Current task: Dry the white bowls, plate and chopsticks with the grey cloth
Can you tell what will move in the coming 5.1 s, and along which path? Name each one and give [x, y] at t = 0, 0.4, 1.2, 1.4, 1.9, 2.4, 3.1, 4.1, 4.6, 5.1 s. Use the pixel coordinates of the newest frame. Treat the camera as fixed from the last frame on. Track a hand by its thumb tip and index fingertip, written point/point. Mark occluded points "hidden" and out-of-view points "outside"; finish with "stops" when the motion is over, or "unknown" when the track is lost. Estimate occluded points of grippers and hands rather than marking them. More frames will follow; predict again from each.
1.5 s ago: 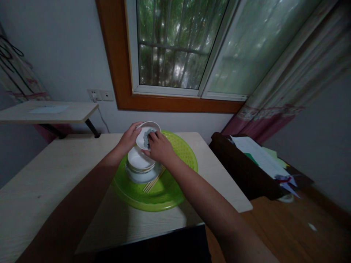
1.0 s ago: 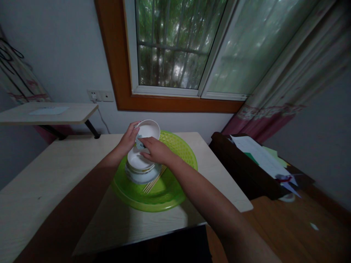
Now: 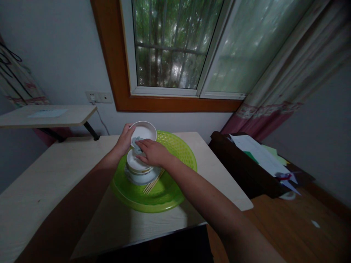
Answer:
grey cloth: [137, 145] [137, 143] [137, 134] [137, 133] [144, 133] [146, 133] [140, 136] [144, 140] [137, 143] [141, 139]
right hand: [138, 157]/[137, 143] [134, 158]/[136, 138] [136, 151]/[138, 141] [135, 153]/[134, 141] [135, 155]/[136, 135] [146, 145]/[146, 135] [142, 149]/[136, 139] [146, 145]/[147, 143] [141, 150]/[137, 142] [142, 146]/[142, 146]

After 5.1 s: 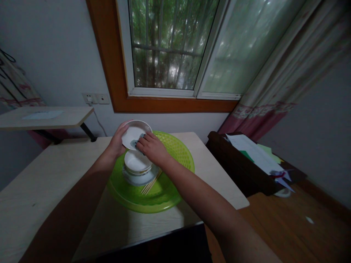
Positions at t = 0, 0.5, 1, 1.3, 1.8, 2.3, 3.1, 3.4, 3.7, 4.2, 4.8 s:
grey cloth: [139, 140] [137, 140] [136, 142] [143, 136] [135, 145] [133, 146] [139, 140] [141, 136] [141, 135] [137, 141] [145, 138]
right hand: [139, 147]/[139, 147] [140, 150]/[137, 145] [134, 161]/[134, 144] [142, 152]/[142, 139] [134, 160]/[133, 143] [130, 157]/[131, 144] [135, 153]/[138, 145] [141, 148]/[142, 137] [137, 148]/[141, 136] [140, 152]/[140, 147] [147, 142]/[147, 144]

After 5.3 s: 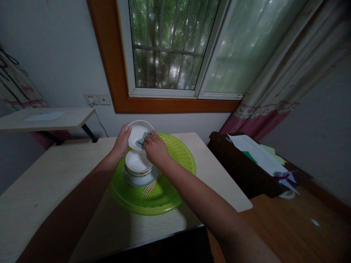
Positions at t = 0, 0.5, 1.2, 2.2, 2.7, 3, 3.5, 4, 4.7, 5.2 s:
grey cloth: [143, 139] [141, 136] [138, 142] [134, 148] [143, 137] [136, 145] [140, 140] [143, 140] [140, 140] [135, 144]
right hand: [145, 147]/[145, 146] [136, 157]/[136, 141] [143, 148]/[144, 148] [132, 161]/[131, 144] [147, 146]/[144, 139] [137, 159]/[135, 145] [143, 147]/[143, 147] [146, 146]/[146, 145] [136, 153]/[140, 143] [132, 161]/[134, 144]

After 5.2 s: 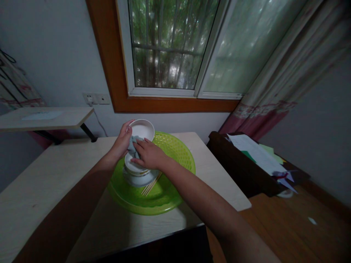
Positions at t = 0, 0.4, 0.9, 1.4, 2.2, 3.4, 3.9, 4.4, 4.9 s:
grey cloth: [134, 144] [139, 141] [137, 144] [140, 141] [134, 144] [133, 142] [137, 140] [145, 135] [136, 142]
right hand: [131, 161]/[133, 144] [135, 153]/[140, 142] [133, 158]/[138, 144] [138, 157]/[140, 139] [135, 157]/[134, 144] [133, 153]/[133, 143] [139, 149]/[136, 144] [144, 146]/[146, 146] [133, 161]/[131, 144]

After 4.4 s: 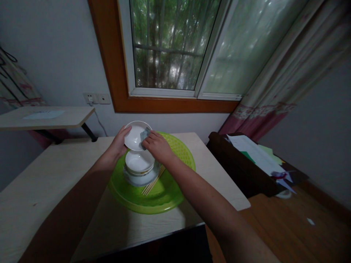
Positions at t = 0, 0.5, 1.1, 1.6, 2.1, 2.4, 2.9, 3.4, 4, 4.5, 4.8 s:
grey cloth: [145, 135] [136, 142] [144, 134] [136, 142] [137, 141] [140, 139] [146, 133] [141, 138] [144, 135] [136, 142] [138, 142]
right hand: [145, 146]/[146, 146] [133, 160]/[132, 144] [143, 151]/[142, 140] [137, 159]/[132, 144] [134, 157]/[133, 142] [139, 150]/[137, 147] [144, 146]/[145, 146] [138, 156]/[137, 146] [144, 149]/[142, 141] [135, 162]/[132, 145] [136, 159]/[134, 145]

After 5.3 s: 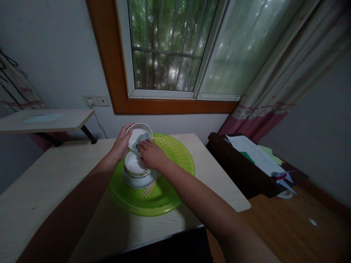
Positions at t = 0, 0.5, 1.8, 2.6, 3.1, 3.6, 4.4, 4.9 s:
right hand: [140, 157]/[137, 146] [135, 161]/[134, 146] [143, 147]/[142, 146] [131, 163]/[130, 146] [144, 148]/[143, 141] [137, 152]/[134, 146] [141, 150]/[139, 148] [138, 156]/[134, 147]

